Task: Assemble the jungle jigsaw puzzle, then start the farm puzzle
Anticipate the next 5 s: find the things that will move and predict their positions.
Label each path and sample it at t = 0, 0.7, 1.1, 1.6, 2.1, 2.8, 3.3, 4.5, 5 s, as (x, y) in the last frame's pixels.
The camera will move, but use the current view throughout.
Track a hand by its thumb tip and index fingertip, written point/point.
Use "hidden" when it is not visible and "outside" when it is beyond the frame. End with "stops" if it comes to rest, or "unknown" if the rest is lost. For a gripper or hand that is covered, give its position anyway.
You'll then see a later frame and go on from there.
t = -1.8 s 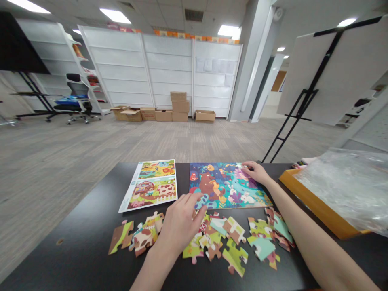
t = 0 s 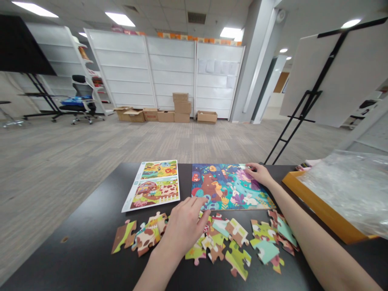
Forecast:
mint corner puzzle piece with red roof: (221, 227) (221, 227) (221, 227) (221, 227) (220, 224) (218, 216) (209, 209) (199, 202) (197, 201)
left hand: (206, 210)/(208, 203) (205, 209)/(208, 202) (197, 205)/(202, 200) (208, 224)/(209, 218) (204, 218)/(205, 217) (199, 213)/(202, 213) (204, 217)/(205, 207) (198, 216)/(195, 197) (190, 211)/(194, 193)
right hand: (245, 169)/(245, 166) (248, 168)/(249, 164) (258, 157)/(258, 151) (220, 222)/(217, 214) (227, 236)/(215, 219) (214, 227)/(220, 222) (208, 196)/(214, 199) (206, 200)/(209, 198) (206, 201)/(206, 193)

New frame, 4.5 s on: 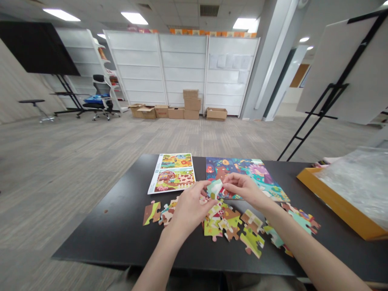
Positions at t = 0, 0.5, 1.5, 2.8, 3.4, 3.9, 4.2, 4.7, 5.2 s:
mint corner puzzle piece with red roof: (215, 188) (214, 188) (214, 191) (213, 159) (210, 159) stops
left hand: (215, 201)/(212, 184) (208, 196)/(210, 180) (207, 199)/(210, 183) (198, 197)/(202, 187) (203, 199)/(206, 192) stops
right hand: (223, 186)/(225, 186) (223, 187)/(222, 181) (219, 199)/(214, 184) (219, 163)/(216, 158) (214, 162)/(213, 158) (214, 161)/(212, 160) (215, 161)/(212, 160) (214, 161)/(212, 160) (215, 161)/(213, 156)

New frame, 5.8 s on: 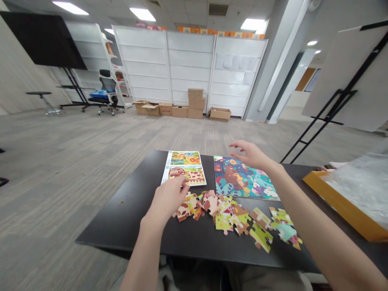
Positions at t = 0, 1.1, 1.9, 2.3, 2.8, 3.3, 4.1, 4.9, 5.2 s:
brown corner puzzle piece with fence: (261, 217) (261, 217) (261, 217) (261, 217) (261, 217) (261, 217) (258, 215) (243, 196) (237, 191)
left hand: (185, 186)/(188, 183) (159, 215)/(159, 203) (160, 214)/(156, 204) (190, 207)/(187, 194) (216, 216)/(218, 200) (199, 199)/(195, 187) (209, 205)/(206, 193) (231, 201)/(228, 194) (236, 197)/(233, 196)
right hand: (232, 153)/(228, 148) (236, 175)/(233, 177) (237, 177)/(233, 178) (237, 176)/(234, 178) (236, 179)/(233, 181) (245, 207)/(242, 202) (264, 225)/(255, 209) (249, 194)/(249, 193) (246, 194)/(242, 185)

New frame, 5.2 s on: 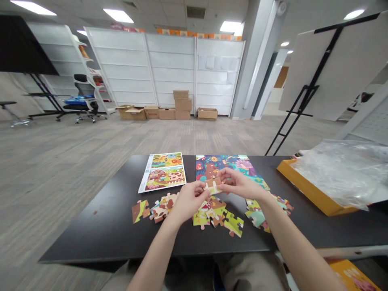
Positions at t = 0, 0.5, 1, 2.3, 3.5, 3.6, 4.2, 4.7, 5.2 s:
brown corner puzzle piece with fence: (212, 187) (220, 187) (263, 182) (262, 184) stops
left hand: (211, 192)/(209, 192) (221, 192)/(220, 190) (218, 190)/(218, 187) (215, 192)/(216, 189) (196, 189)/(200, 186) (194, 189)/(196, 186) (205, 211)/(197, 200) (199, 206)/(201, 199) (198, 195)/(199, 188)
right hand: (219, 188)/(217, 180) (227, 195)/(221, 182) (267, 185)/(263, 181) (267, 191)/(263, 186) (263, 196)/(262, 195) (253, 197)/(252, 196) (209, 184)/(210, 187) (206, 194)/(206, 194) (203, 187)/(205, 191)

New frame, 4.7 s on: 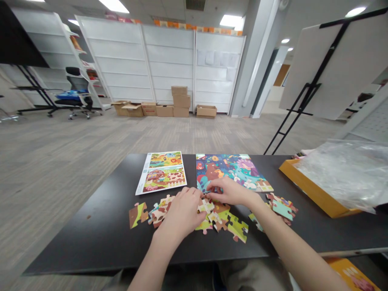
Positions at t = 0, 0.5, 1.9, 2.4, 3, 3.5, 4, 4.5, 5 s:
edge puzzle piece with cream fence: (206, 206) (206, 198) (252, 184) stops
left hand: (201, 209)/(203, 201) (200, 197)/(200, 189) (215, 197)/(219, 181) (213, 196)/(216, 182) (213, 197)/(217, 184) (213, 196)/(217, 187) stops
right hand: (208, 196)/(207, 195) (205, 189)/(206, 193) (252, 180)/(254, 179) (253, 182)/(254, 181) (253, 183)/(253, 182) (255, 186)/(252, 183) (257, 188)/(254, 184) (262, 192)/(255, 183) (262, 192)/(256, 184)

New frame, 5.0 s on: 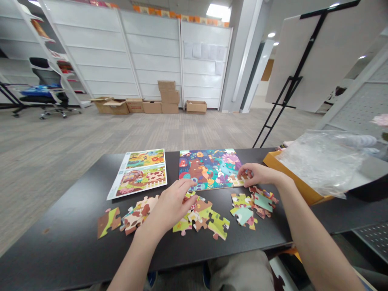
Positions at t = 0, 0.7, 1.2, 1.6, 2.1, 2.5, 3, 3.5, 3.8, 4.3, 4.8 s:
brown and lime green puzzle piece: (203, 208) (203, 208) (205, 208) (202, 196) (212, 195) (215, 184) (216, 189) (218, 204) stops
left hand: (193, 195)/(197, 186) (209, 218)/(201, 200) (206, 208)/(207, 199) (197, 189)/(197, 184) (207, 186)/(207, 182) (210, 183)/(208, 179) (198, 182)/(197, 176) (191, 205)/(191, 204) (186, 202)/(190, 202) (182, 218)/(191, 202) (182, 210)/(188, 198)
right hand: (245, 186)/(240, 179) (238, 178)/(238, 171) (236, 173)/(237, 172) (232, 169)/(235, 170) (221, 179)/(215, 176) (219, 179)/(219, 178) (220, 185)/(217, 182) (221, 198)/(217, 196) (220, 195)/(218, 194) stops

